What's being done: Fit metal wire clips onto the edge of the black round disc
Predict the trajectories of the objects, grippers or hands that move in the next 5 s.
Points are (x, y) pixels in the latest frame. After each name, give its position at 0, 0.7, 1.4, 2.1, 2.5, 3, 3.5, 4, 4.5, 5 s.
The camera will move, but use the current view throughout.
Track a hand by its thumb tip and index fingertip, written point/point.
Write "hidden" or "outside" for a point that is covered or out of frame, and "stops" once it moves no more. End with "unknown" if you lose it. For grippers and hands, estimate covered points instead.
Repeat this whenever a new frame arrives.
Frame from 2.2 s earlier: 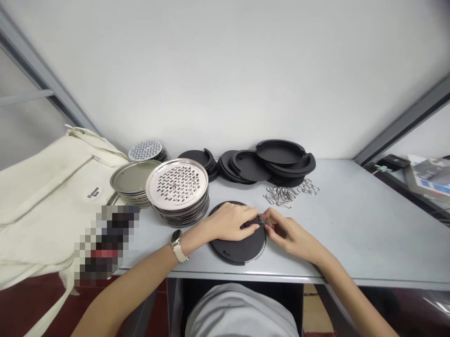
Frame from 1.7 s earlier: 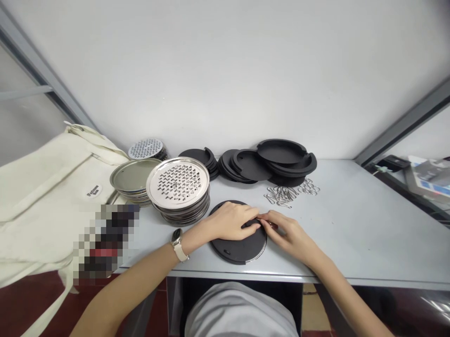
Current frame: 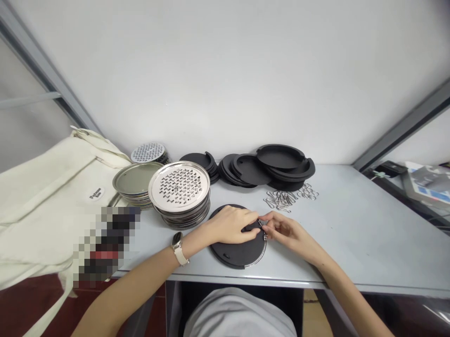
left hand: (257, 229)/(253, 225) (257, 230)/(254, 225) (258, 229)/(253, 226) (259, 227)/(252, 223) (260, 227)/(252, 222) (260, 227)/(253, 222) (260, 227)/(252, 223) (260, 227)/(253, 223) (260, 220)/(256, 218) (260, 215)/(259, 213)
right hand: (265, 226)/(262, 223) (266, 225)/(261, 221) (266, 229)/(259, 220) (266, 224)/(259, 219) (267, 227)/(259, 217) (267, 226)/(255, 216) (269, 223)/(260, 212) (265, 223)/(261, 222) (270, 224)/(261, 220) (265, 228)/(263, 211)

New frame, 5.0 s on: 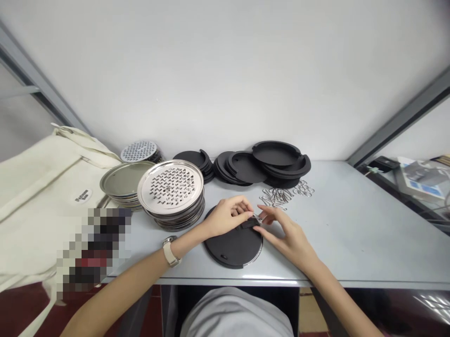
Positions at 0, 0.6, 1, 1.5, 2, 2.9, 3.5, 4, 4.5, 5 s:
left hand: (255, 214)/(254, 213) (257, 222)/(258, 215) (253, 229)/(252, 224) (253, 228)/(254, 221) (253, 228)/(256, 223) (254, 228)/(256, 213) (253, 229)/(256, 214) (253, 228)/(254, 216) stops
right hand: (261, 228)/(258, 210) (264, 223)/(269, 234) (261, 222)/(269, 235) (260, 223)/(267, 233) (260, 222)/(268, 232) (260, 222)/(261, 230) stops

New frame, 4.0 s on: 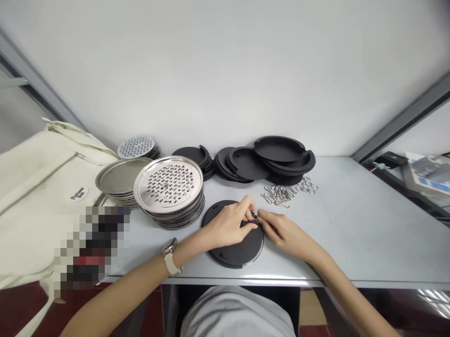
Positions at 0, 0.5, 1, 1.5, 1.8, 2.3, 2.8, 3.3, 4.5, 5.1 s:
small metal wire clip: (255, 215) (256, 216) (255, 217) (256, 219) (256, 220) (258, 220) (257, 220) (258, 220) (261, 226) (259, 221)
right hand: (261, 221)/(260, 229) (262, 221)/(260, 229) (260, 220)/(260, 230) (260, 221)/(262, 231) (260, 221)/(263, 232) (261, 222)/(261, 232) (262, 223)/(260, 232) (261, 222)/(265, 235) (266, 227)/(277, 241) (263, 226)/(271, 238)

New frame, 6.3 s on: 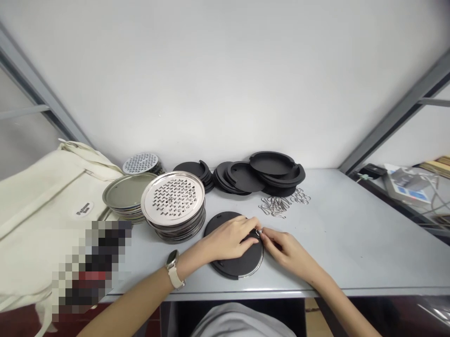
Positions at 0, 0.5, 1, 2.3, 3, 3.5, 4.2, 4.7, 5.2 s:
left hand: (257, 240)/(262, 233) (255, 236)/(263, 231) (256, 235)/(266, 229) (255, 235)/(264, 232) (254, 235)/(268, 216) (254, 235)/(266, 223) stops
right hand: (262, 236)/(269, 249) (260, 231)/(261, 243) (262, 233)/(264, 245) (262, 232)/(261, 244) (260, 232)/(259, 244) (261, 232)/(261, 244) (261, 233)/(261, 244) (261, 232)/(260, 243) (262, 232)/(263, 246)

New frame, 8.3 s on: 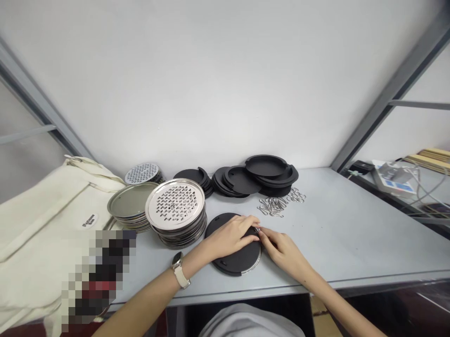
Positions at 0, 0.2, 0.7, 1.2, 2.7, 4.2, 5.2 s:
right hand: (260, 232)/(260, 245) (258, 233)/(263, 246) (258, 234)/(263, 247) (259, 234)/(265, 247) (261, 233)/(269, 245) (260, 232)/(259, 244) (259, 233)/(265, 248)

